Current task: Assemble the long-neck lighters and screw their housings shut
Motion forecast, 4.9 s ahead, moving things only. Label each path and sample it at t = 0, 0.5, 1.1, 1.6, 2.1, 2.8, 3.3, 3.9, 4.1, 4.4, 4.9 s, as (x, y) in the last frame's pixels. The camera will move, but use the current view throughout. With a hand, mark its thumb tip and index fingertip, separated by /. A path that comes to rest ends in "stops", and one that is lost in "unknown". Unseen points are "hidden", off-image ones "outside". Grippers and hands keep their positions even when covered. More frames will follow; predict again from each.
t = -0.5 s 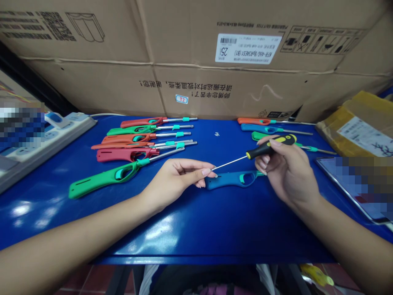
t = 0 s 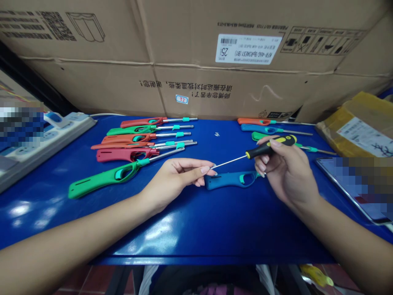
black and yellow screwdriver: (259, 150) (258, 150) (257, 150) (257, 149) (260, 153) (260, 148) (251, 160) (248, 163) stops
small silver screw: (211, 168) (211, 167) (210, 166) (210, 165) (214, 164) (215, 185) (209, 183) (209, 184) (209, 185) hidden hidden
left hand: (213, 169)/(215, 165) (213, 171)/(215, 165) (213, 168)/(214, 164) (212, 166)/(213, 162) (210, 163)/(209, 150) (214, 191)/(220, 173) (216, 193)/(222, 177) stops
right hand: (269, 138)/(261, 144) (269, 139)/(261, 144) (268, 141)/(260, 144) (268, 139)/(258, 143) (271, 145)/(262, 147) (272, 128)/(259, 135) (256, 150)/(248, 151) (249, 158)/(244, 154) (245, 159)/(242, 152) (245, 165)/(260, 130) (248, 168)/(249, 134)

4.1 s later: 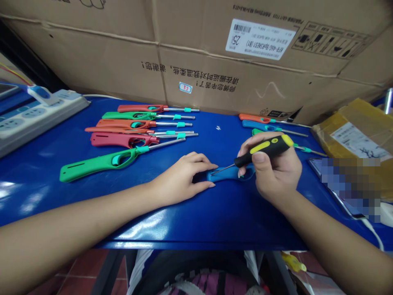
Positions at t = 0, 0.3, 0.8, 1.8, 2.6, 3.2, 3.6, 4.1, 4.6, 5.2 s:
right hand: (253, 151)/(249, 143) (252, 156)/(272, 122) (254, 159)/(262, 124) (248, 163)/(257, 134) (247, 160)/(261, 120) (257, 165)/(264, 126) (266, 157)/(267, 117) (259, 163)/(265, 123) (244, 165)/(264, 128) (250, 164)/(256, 136)

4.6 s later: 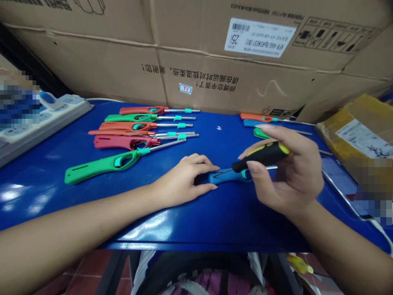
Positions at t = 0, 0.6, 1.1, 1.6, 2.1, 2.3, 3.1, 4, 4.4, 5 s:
black and yellow screwdriver: (253, 160) (255, 162) (252, 154) (248, 154) (253, 157) (252, 153) (256, 164) (246, 150) (240, 152) (237, 155)
right hand: (245, 166)/(263, 129) (250, 165)/(255, 136) (253, 160)/(262, 118) (254, 162)/(268, 119) (245, 166)/(257, 133) (258, 158)/(266, 112) (244, 171)/(253, 135) (247, 156)/(257, 111) (239, 158)/(237, 123) (248, 157)/(234, 130)

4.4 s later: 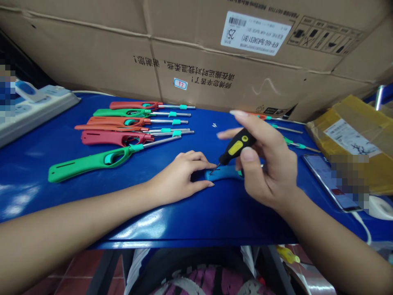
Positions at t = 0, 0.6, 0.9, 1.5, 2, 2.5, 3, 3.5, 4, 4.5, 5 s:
right hand: (234, 154)/(232, 118) (242, 153)/(229, 125) (243, 151)/(232, 122) (240, 147)/(232, 120) (232, 150)/(229, 121) (237, 152)/(230, 118) (241, 152)/(229, 117) (237, 158)/(221, 121) (230, 155)/(223, 128) (231, 154)/(231, 128) (234, 154)/(225, 125)

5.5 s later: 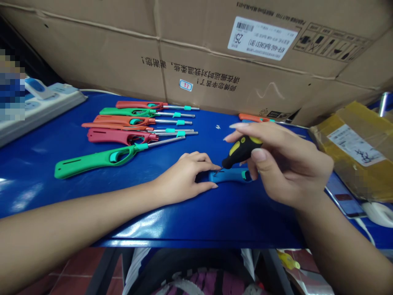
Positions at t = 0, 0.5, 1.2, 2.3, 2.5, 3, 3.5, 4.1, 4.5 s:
black and yellow screwdriver: (239, 152) (239, 154) (240, 152) (238, 158) (242, 156) (240, 152) (240, 152) (238, 156) (237, 160)
right hand: (250, 155)/(234, 129) (244, 159)/(231, 133) (241, 160)/(230, 135) (241, 162)/(225, 140) (237, 159)/(228, 139) (247, 156)/(233, 122) (250, 157)/(227, 127) (238, 161)/(225, 132) (248, 164)/(221, 142)

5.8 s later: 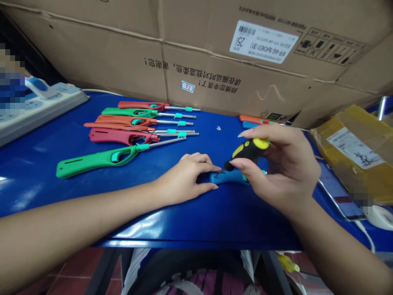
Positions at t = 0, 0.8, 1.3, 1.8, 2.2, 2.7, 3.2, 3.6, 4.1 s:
black and yellow screwdriver: (243, 153) (276, 140) (270, 146) (274, 147) (285, 139) (272, 144) (267, 147) (266, 148) (269, 141)
blue long-neck lighter: (233, 177) (229, 177) (206, 133) (231, 128) (256, 133) (261, 128) (266, 123) (269, 119) (269, 118)
left hand: (217, 187)/(223, 173) (208, 181)/(211, 174) (190, 138)/(184, 129) (219, 132)/(214, 126) (247, 135)/(246, 127) unknown
right hand: (234, 162)/(243, 139) (273, 131)/(267, 124) (263, 142)/(256, 136) (273, 146)/(263, 139) (281, 138)/(275, 137) (271, 145)/(265, 141) (268, 148)/(260, 140) (265, 148)/(257, 142) (264, 138)/(268, 132)

